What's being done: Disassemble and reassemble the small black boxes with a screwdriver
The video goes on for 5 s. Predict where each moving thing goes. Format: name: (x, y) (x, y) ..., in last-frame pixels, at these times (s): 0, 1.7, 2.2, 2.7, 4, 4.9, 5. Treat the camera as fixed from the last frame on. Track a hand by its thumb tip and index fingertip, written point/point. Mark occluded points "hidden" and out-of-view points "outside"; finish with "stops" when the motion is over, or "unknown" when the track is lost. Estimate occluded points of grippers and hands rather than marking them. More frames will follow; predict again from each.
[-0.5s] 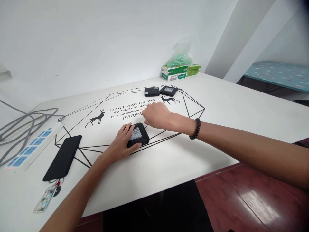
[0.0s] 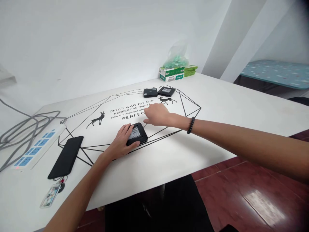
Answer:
black box base shell: (141, 142) (134, 145) (137, 143) stops
screwdriver with clear blue and red handle: hidden hidden (149, 145) (132, 124) (130, 124) (134, 123) (135, 123)
left hand: (139, 141)/(135, 126) (131, 144)/(131, 128) (132, 147)/(127, 127) (132, 147)/(126, 126) (132, 146)/(129, 131) stops
right hand: (145, 122)/(148, 119) (137, 142)/(137, 143) (154, 146)/(150, 143) (131, 116)/(137, 116) (126, 119)/(133, 116) stops

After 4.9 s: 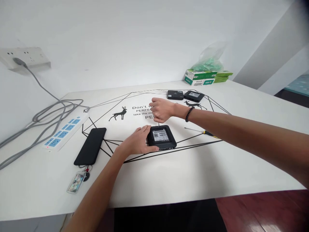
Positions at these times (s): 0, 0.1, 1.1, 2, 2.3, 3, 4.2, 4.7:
screwdriver with clear blue and red handle: (159, 124) (159, 124) (171, 120) (199, 164) (196, 160) (175, 154) (170, 152) hidden
left hand: (161, 149)/(154, 131) (161, 149)/(154, 131) (160, 153)/(157, 126) (160, 154)/(155, 129) (158, 146)/(155, 132) (158, 146)/(155, 130) (155, 142)/(153, 129) (156, 144)/(155, 130)
right hand: (153, 117)/(161, 117) (153, 117)/(160, 117) (172, 113)/(180, 120) (194, 166)/(185, 161) (186, 156)/(179, 154) (180, 155)/(176, 155) (181, 160)/(177, 162) (180, 149)/(179, 153)

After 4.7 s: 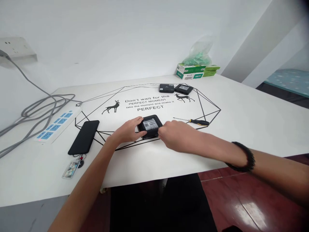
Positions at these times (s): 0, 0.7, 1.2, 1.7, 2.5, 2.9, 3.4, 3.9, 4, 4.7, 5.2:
black box base shell: (152, 135) (152, 134) (151, 135) (155, 135) (153, 134) (154, 137) (155, 138) (156, 139) stops
screwdriver with clear blue and red handle: hidden hidden hidden (179, 137) (191, 131) stops
left hand: (146, 132)/(145, 120) (147, 133)/(144, 119) (147, 134)/(146, 121) (149, 137)/(145, 118) (148, 138)/(143, 115) (148, 140)/(146, 116) (148, 141)/(147, 116) (149, 142)/(150, 118) (151, 142)/(153, 121) (153, 142)/(154, 118) (153, 141)/(151, 114)
right hand: (166, 135)/(166, 139) (164, 132)/(164, 138) (161, 133)/(163, 136) (178, 137)/(173, 134) (162, 136)/(149, 116) (161, 138)/(149, 118) (163, 140)/(151, 121) (163, 141)/(153, 124) (163, 141)/(153, 123) (162, 142)/(150, 120) (162, 136)/(152, 111)

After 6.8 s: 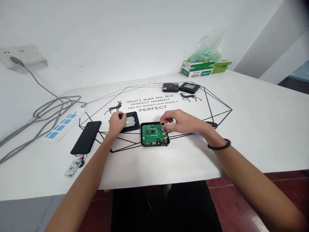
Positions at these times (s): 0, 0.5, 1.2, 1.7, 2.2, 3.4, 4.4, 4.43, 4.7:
black box cover with label and inner metal plate: (129, 122) (118, 124) stops
green circuit board: (154, 134) (152, 133) (152, 130) (153, 127) (152, 120) stops
left hand: (125, 113)/(125, 115) (149, 143)/(147, 119) (153, 150)/(149, 115) (149, 145)/(145, 111) (148, 138)/(143, 107) (147, 138)/(142, 105) (144, 134)/(137, 106) (144, 134)/(137, 105) (146, 137)/(138, 105)
right hand: (163, 127)/(162, 126) (167, 135)/(169, 131) (167, 129)/(171, 129) (170, 127)/(176, 128) (165, 131)/(157, 105) (165, 132)/(161, 104) (164, 125)/(162, 103) (164, 125)/(161, 104) (162, 129)/(158, 102)

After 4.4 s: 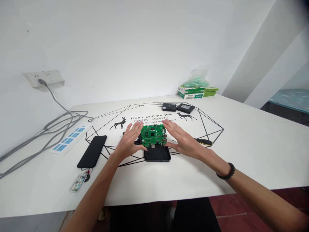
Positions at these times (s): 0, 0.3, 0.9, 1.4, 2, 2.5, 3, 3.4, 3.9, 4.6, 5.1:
black box cover with label and inner metal plate: (137, 139) (137, 139) (133, 137) (131, 137) (151, 154) (156, 160) stops
green circuit board: (153, 135) (155, 135) (158, 122) stops
screwdriver with black and yellow handle: (203, 141) (203, 141) (203, 141) (203, 141) (203, 141) (197, 133) (166, 148) (160, 148) (149, 146) (146, 142) (145, 152)
left hand: (148, 149)/(144, 124) (150, 152)/(144, 123) (139, 149)/(133, 131) (135, 143)/(128, 127) (151, 167)/(150, 137) (152, 163)/(152, 147) (147, 162)/(149, 156) stops
right hand: (166, 142)/(164, 123) (165, 145)/(160, 122) (159, 122)/(161, 116) (155, 133)/(155, 123) (167, 139)/(164, 133) (190, 135)/(187, 136) (161, 152)/(161, 157) (158, 151)/(162, 160) (147, 147)/(150, 149) (144, 144)/(147, 142) (143, 142)/(150, 144)

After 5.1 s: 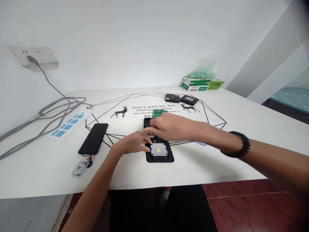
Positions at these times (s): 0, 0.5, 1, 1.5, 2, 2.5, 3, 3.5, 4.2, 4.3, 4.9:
screwdriver with black and yellow handle: (155, 140) (153, 133) (157, 128) (156, 138) (159, 127) (160, 127) (182, 125) (178, 127) (177, 127) (177, 127) (174, 125)
left hand: (150, 151)/(151, 145) (149, 151)/(149, 146) (148, 149)/(151, 146) (144, 147)/(152, 149) (148, 149)/(153, 148) (152, 151)/(152, 151) (147, 132)/(146, 136) (141, 131)/(143, 133) (151, 142)/(154, 142) (151, 142)/(154, 142) (152, 144)/(154, 145)
right hand: (150, 131)/(157, 133) (147, 134)/(148, 130) (150, 131)/(153, 130) (151, 130)/(153, 130) (151, 134)/(155, 129) (153, 132)/(156, 131) (178, 123)/(181, 125) (175, 125)/(178, 128) (174, 125)/(176, 128) (174, 125)/(176, 128) (171, 122)/(174, 125)

